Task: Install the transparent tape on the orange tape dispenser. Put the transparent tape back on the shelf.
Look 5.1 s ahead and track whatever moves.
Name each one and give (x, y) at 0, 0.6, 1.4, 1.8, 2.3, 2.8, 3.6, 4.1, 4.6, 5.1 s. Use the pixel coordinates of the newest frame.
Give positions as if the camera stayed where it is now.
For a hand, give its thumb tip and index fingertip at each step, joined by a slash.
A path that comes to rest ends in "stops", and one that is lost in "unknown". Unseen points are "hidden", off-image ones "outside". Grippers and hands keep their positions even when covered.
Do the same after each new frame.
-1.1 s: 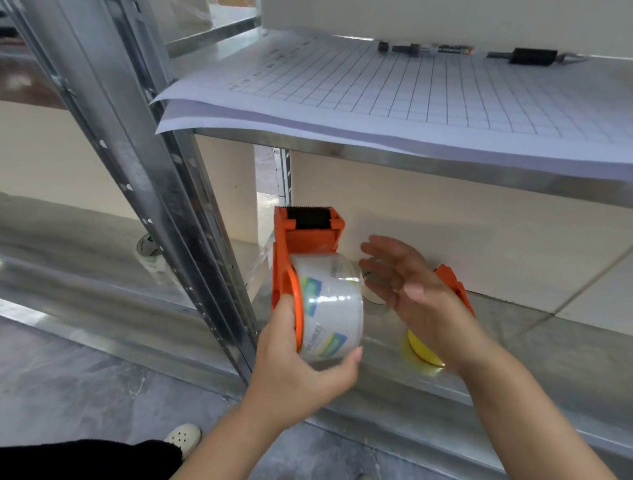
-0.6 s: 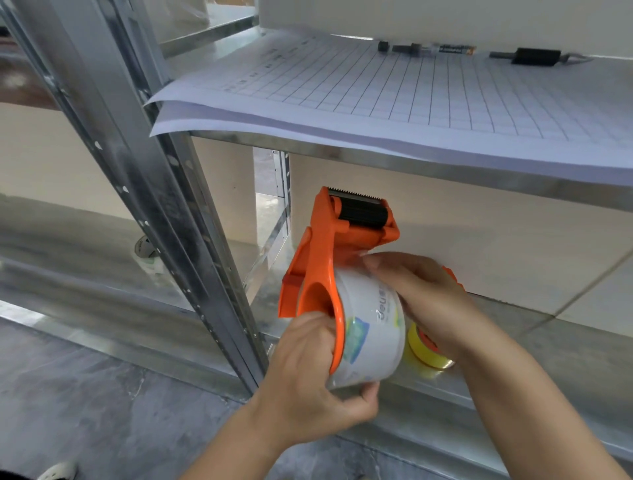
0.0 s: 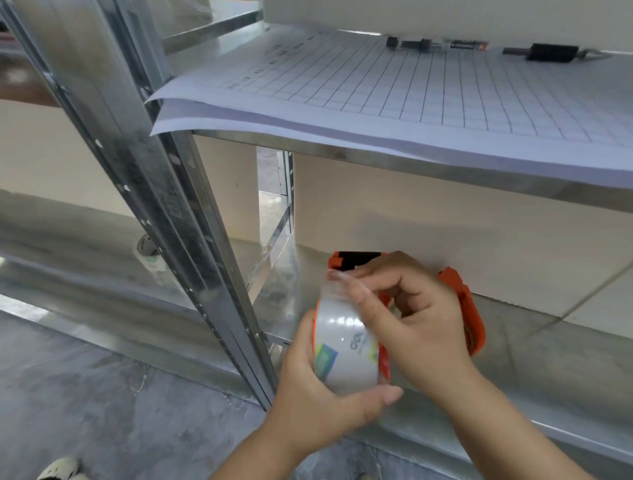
orange tape dispenser with clear tape roll: (351, 327) (348, 364) (351, 372) (341, 356) (349, 333) (326, 303) (320, 301) (318, 293) stops
nearly empty clear tape roll: (389, 279) (389, 279) (389, 279) (389, 279) (389, 279) (389, 279) (389, 279) (401, 266) (403, 262) (463, 294)
left hand: (396, 391)/(363, 302) (388, 431)/(361, 349) (371, 417)/(366, 400) (357, 392)/(345, 353) (331, 321)/(341, 309) (302, 294)/(308, 293) (295, 286)/(284, 280) (396, 278)/(376, 260) (394, 278)/(387, 255) (451, 310)/(448, 276)
right hand: (348, 282)/(347, 290) (392, 219)/(396, 234) (347, 307)/(354, 323) (341, 320)/(314, 334) (374, 316)/(338, 310) (343, 282)/(338, 274) (348, 290)/(343, 287) (396, 283)/(418, 272) (394, 280)/(409, 260) (441, 318)/(459, 292)

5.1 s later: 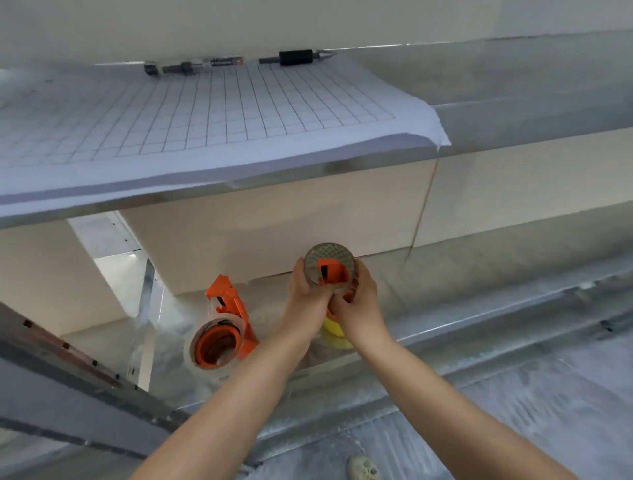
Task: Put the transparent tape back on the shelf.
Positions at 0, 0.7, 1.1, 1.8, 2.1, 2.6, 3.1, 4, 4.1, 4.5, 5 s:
nearly empty clear tape roll: (330, 269) (493, 305) outside outside outside outside outside outside outside outside outside
left hand: (334, 284)/(321, 257) (469, 317)/(462, 279) (603, 325)/(589, 277) outside outside outside outside outside outside outside outside
right hand: (330, 296)/(334, 266) (476, 325)/(498, 293) (617, 328)/outside outside outside outside outside outside outside outside outside

